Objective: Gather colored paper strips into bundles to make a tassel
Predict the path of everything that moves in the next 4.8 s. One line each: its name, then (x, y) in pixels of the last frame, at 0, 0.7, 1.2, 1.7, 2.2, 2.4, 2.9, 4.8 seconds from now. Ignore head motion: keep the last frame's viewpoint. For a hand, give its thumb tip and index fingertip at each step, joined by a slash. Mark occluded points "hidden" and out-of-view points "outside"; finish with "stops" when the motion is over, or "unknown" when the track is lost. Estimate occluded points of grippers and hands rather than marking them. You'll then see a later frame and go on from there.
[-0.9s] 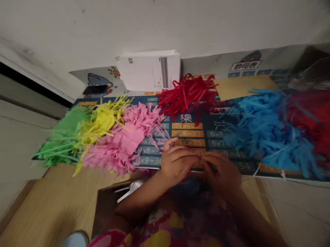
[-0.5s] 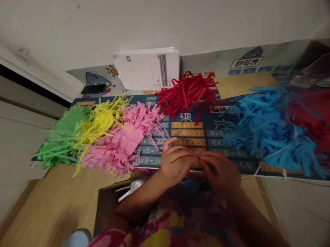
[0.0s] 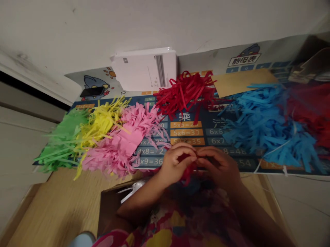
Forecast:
red paper tassel: (188, 172) (190, 169) (184, 168) (198, 185) (178, 195) (172, 199) (177, 185) (179, 182)
thin white string: (268, 154) (268, 154) (273, 140) (208, 146) (208, 158) (217, 161) (190, 160) hidden
left hand: (196, 155)/(196, 158) (199, 153)/(199, 154) (195, 150)/(193, 151) (215, 166)/(211, 166) (204, 181)/(200, 186) (198, 188)/(196, 192) (181, 166)/(177, 162) (140, 133)/(135, 140)
right hand: (199, 157)/(196, 156) (202, 152)/(199, 153) (295, 107)/(302, 110) (209, 158)/(207, 160) (230, 138)/(226, 141) (252, 134)/(247, 143) (194, 170)/(190, 173) (163, 139)/(163, 138)

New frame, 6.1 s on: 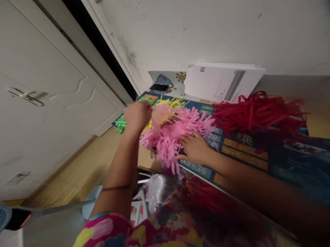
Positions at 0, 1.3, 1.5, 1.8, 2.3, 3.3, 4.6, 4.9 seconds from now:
pink fringed paper sheet: (162, 115) (282, 160) (273, 177) (266, 171) (270, 167) (263, 165) (275, 171) (273, 168)
left hand: (149, 109)/(150, 109) (239, 157)/(241, 158) (255, 177)/(257, 175) (254, 180)/(257, 173) (239, 174)/(248, 168) (242, 163)/(240, 164) (239, 164)/(243, 163) (239, 161)/(240, 163)

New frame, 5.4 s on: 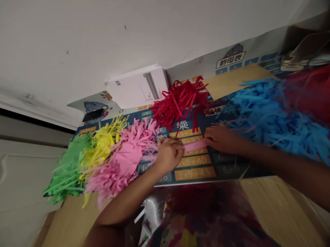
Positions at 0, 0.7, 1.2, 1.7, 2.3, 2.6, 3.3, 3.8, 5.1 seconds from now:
pink fringed paper sheet: (194, 146) (196, 144) (197, 144) (193, 146) (193, 147) (191, 147) (192, 148) (192, 147) (206, 214)
left hand: (182, 147)/(182, 152) (185, 148)/(186, 146) (186, 147)/(185, 151) (181, 152)/(182, 152) (180, 149)/(178, 153) (182, 150)/(185, 149) (186, 151)/(185, 152) (180, 150)/(179, 151) (195, 191)/(197, 193)
right hand: (204, 140)/(208, 142) (205, 140)/(205, 138) (204, 142)/(206, 142) (205, 142)/(205, 144) (203, 141)/(206, 142) (201, 142)/(202, 144) (199, 143)/(200, 146) (202, 141)/(204, 142) (198, 189)/(200, 186)

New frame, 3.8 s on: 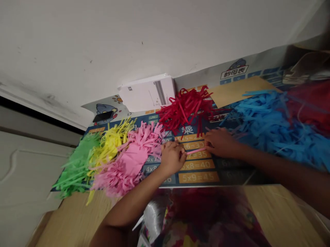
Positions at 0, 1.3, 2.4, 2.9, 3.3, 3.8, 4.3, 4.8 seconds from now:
pink fringed paper sheet: (196, 151) (210, 213) (188, 195) (189, 199) (190, 199) (191, 198) (191, 194) (201, 197)
left hand: (185, 153)/(184, 154) (200, 189)/(202, 192) (194, 166)/(193, 171) (196, 172)/(197, 174) (198, 178)/(202, 178) (204, 182)/(201, 173) (204, 177)/(202, 174) (207, 176)/(212, 176)
right hand: (206, 146)/(208, 147) (203, 188)/(204, 186) (230, 120)/(228, 122) (202, 172)/(199, 164) (204, 176)/(204, 168) (204, 180)/(208, 173) (208, 174)/(212, 170) (215, 173)/(215, 170)

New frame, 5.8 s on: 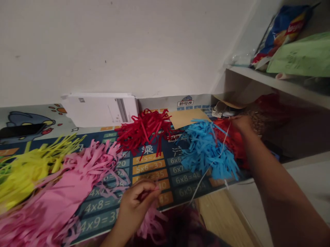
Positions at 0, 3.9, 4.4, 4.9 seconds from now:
yellow fringed paper sheet: (31, 173) (54, 169) (54, 170) (25, 184)
left hand: (157, 189)/(157, 194) (40, 171)/(41, 169) (30, 180)/(34, 181) outside

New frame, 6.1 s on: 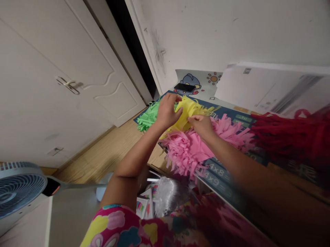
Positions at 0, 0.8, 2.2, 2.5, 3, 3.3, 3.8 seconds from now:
yellow fringed paper sheet: (183, 113) (187, 122) (171, 105) (177, 76) (230, 97) (300, 165) outside
left hand: (182, 109)/(182, 104) (183, 124)/(183, 121) (154, 81)/(157, 81) (176, 44)/(176, 42) (238, 102)/(236, 105) (252, 170)/(287, 171) (320, 246)/outside
right hand: (188, 117)/(188, 123) (189, 123)/(187, 122) (178, 133)/(186, 130) (185, 130)/(190, 130) unknown

